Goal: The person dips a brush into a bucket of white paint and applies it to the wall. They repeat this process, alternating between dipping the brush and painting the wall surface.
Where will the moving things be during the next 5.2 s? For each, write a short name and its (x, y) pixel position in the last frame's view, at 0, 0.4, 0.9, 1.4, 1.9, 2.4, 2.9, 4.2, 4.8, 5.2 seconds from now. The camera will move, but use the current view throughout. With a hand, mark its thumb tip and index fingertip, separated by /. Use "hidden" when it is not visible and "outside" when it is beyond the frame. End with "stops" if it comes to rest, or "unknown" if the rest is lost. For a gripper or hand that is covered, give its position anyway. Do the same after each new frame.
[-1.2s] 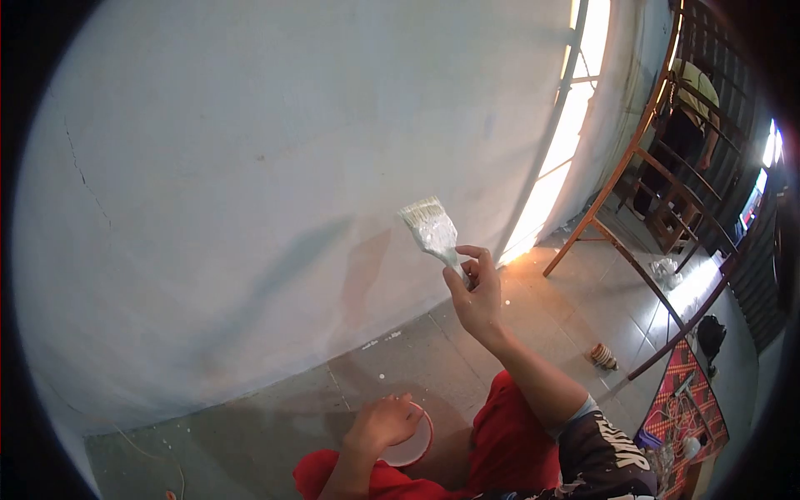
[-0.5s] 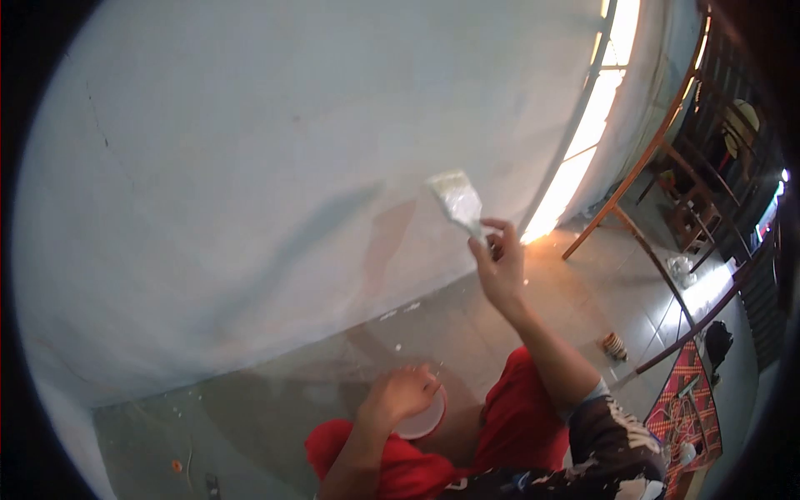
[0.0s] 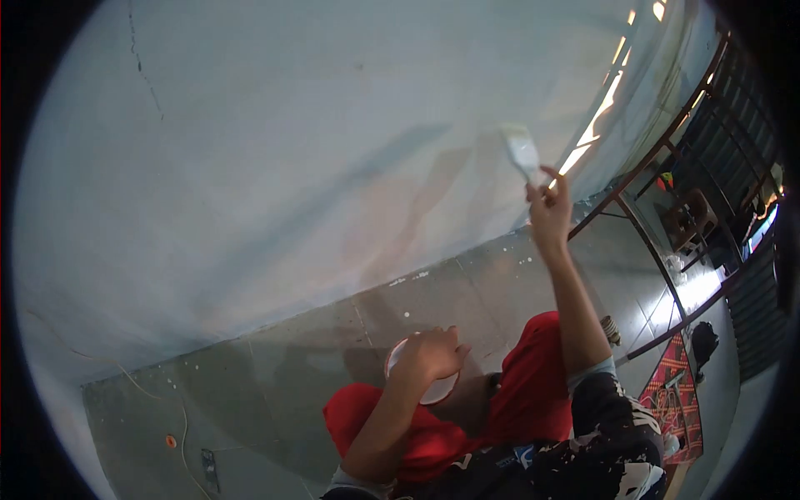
white paintbrush: (524, 155) (557, 36) (528, 65) (531, 91) (512, 152) (494, 201) (475, 249) (460, 311) (444, 354) (442, 364)
left hand: (464, 343)/(450, 334) (451, 343)/(436, 336) (457, 345)/(441, 335) (461, 345)/(445, 336) (459, 341)/(441, 333) (462, 344)/(445, 334) (457, 347)/(441, 336) (385, 390)/(377, 395) (385, 392)/(379, 392) (388, 386)/(381, 389)
right hand: (530, 181)/(537, 168) (573, 66)/(572, 55) (547, 91)/(544, 80) (564, 97)/(558, 93) outside (509, 202)/(511, 198) (496, 257)/(497, 248) (479, 298)/(467, 294) (457, 339)/(444, 341) (454, 347)/(444, 352)

